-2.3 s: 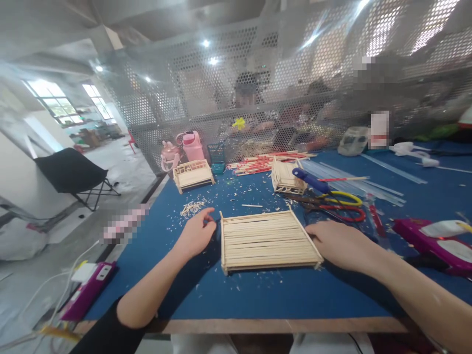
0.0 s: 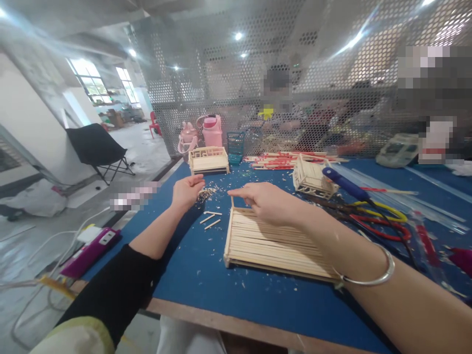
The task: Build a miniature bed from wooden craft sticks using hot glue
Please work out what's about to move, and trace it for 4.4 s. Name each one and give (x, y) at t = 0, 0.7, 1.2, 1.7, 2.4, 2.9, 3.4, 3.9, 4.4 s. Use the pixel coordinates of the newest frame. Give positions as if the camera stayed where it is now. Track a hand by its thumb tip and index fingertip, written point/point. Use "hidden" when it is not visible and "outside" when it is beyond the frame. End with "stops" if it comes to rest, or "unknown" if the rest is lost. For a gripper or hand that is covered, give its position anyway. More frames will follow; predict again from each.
left hand: (207, 183)/(204, 176) (192, 183)/(193, 172) (197, 180)/(198, 178) (204, 187)/(202, 188) (203, 186)/(206, 185) (197, 185)/(195, 163) (211, 187)/(206, 165) (212, 188)/(207, 167) (213, 191)/(213, 180)
right hand: (249, 205)/(226, 195) (247, 203)/(227, 196) (247, 205)/(226, 196) (241, 208)/(225, 195) (243, 208)/(227, 194) (241, 210)/(227, 197) (244, 207)/(228, 193) stops

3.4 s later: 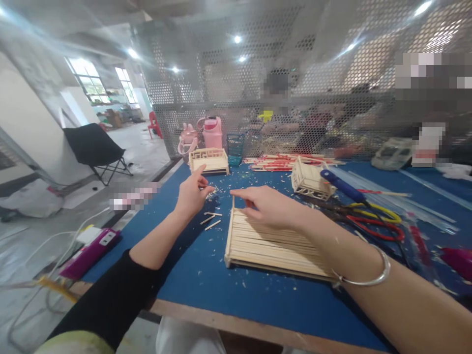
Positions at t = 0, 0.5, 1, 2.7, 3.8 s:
left hand: (212, 187)/(208, 166) (213, 188)/(208, 167) (214, 191)/(214, 181) (161, 151)/(160, 137) (224, 193)/(215, 198)
right hand: (245, 207)/(229, 193) (243, 207)/(227, 194) (244, 206)/(228, 195) (287, 335)/outside (243, 209)/(224, 194)

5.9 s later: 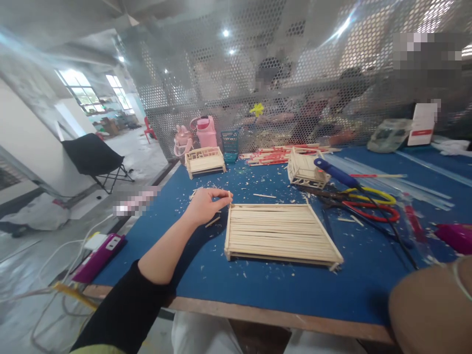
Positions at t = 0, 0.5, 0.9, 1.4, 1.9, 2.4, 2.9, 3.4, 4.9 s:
left hand: (231, 200)/(232, 200) (231, 200)/(232, 199) (231, 199)/(233, 199) (231, 201)/(233, 199) (221, 204)/(229, 189) (227, 202)/(230, 189) (231, 201)/(231, 192) (231, 200)/(231, 199) (231, 199)/(231, 201)

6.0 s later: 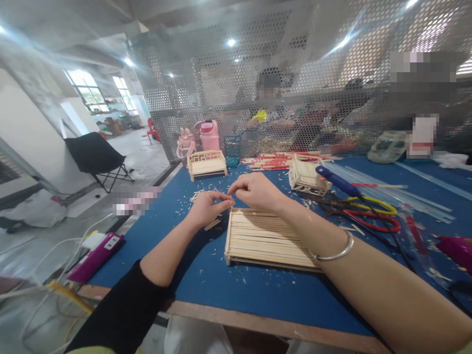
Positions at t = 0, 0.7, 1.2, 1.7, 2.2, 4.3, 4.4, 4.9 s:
blue hot glue gun: (337, 180) (337, 180) (337, 180) (337, 180) (337, 180) (325, 164) stops
left hand: (234, 202)/(234, 204) (213, 177)/(216, 181) (202, 196)/(208, 182) (209, 190)/(213, 183) (211, 197)/(215, 191) (218, 192)/(225, 190) (224, 198)/(232, 189) (236, 200)/(237, 196)
right hand: (239, 193)/(226, 199) (243, 185)/(230, 185) (253, 150)/(250, 155) (309, 189)/(308, 193) (309, 192)/(307, 193) (321, 170)/(329, 169) (322, 172)/(327, 169) (276, 179)/(260, 169)

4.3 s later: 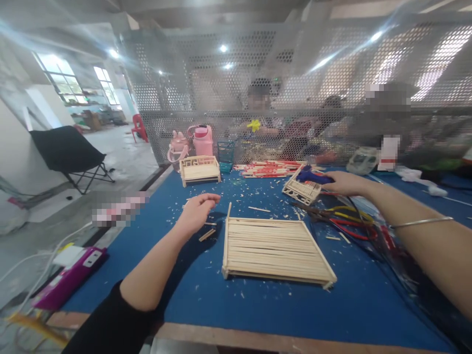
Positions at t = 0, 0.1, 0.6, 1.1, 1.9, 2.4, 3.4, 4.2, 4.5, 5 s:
left hand: (215, 201)/(222, 200) (222, 208)/(230, 200) (234, 211)/(235, 206) (231, 212)/(236, 213) (231, 212)/(233, 210) (232, 212)/(233, 210) (232, 212)/(233, 212) (234, 211)/(234, 210) stops
right hand: (312, 182)/(319, 181) (312, 184)/(317, 182) (273, 190)/(257, 180) (250, 215)/(224, 208) (259, 225)/(255, 227) (260, 224)/(253, 225) (243, 224)/(226, 204) (251, 227)/(226, 205) stops

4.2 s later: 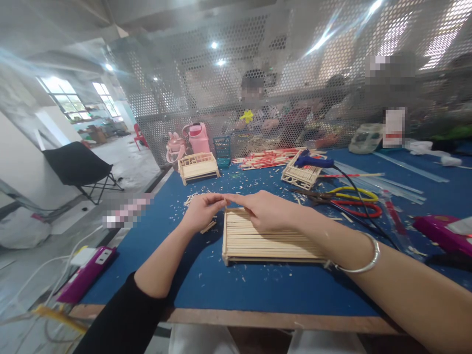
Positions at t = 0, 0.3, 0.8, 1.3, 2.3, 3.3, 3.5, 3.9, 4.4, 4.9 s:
left hand: (229, 202)/(231, 201) (230, 200)/(232, 199) (229, 200)/(232, 199) (229, 199)/(232, 199) (230, 199)/(228, 198) (192, 189)/(190, 178) (200, 192)/(203, 181) (204, 192)/(212, 182) (195, 200)/(204, 187) (207, 203)/(207, 194)
right hand: (248, 215)/(222, 196) (246, 215)/(223, 196) (246, 215)/(222, 196) (247, 215)/(223, 196) (307, 189)/(305, 180) (304, 194)/(302, 187) (307, 191)/(305, 182) (306, 195)/(304, 186) (304, 196)/(304, 194) (305, 197)/(309, 203)

